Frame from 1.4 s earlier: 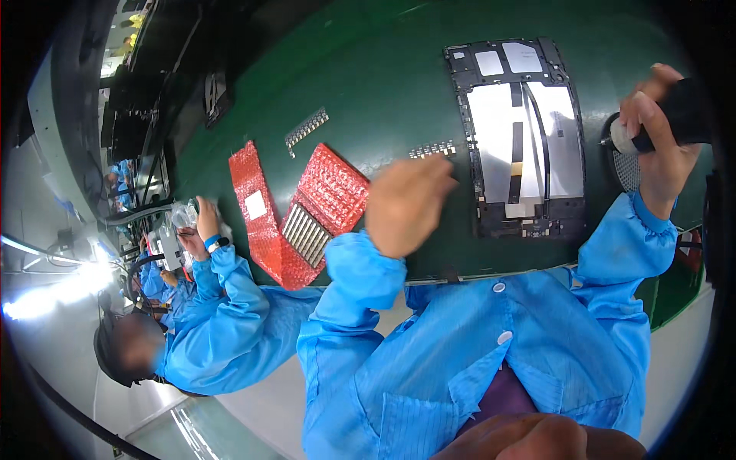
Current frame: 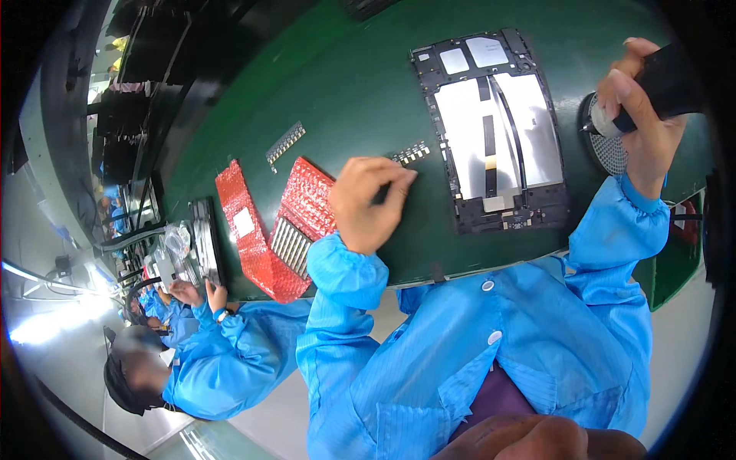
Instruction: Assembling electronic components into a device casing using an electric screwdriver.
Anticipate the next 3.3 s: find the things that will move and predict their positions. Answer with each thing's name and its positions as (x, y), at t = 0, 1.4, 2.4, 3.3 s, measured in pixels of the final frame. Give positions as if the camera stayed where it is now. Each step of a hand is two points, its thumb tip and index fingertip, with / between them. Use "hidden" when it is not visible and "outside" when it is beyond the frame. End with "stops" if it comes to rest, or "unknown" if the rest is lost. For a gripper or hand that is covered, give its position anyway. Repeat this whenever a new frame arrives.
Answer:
black electric screwdriver: (653, 87) (678, 99) (669, 93) (657, 85)
left hand: (410, 174)/(406, 172) (552, 220)/(555, 212) (564, 241)/(579, 231) (402, 143)/(397, 135)

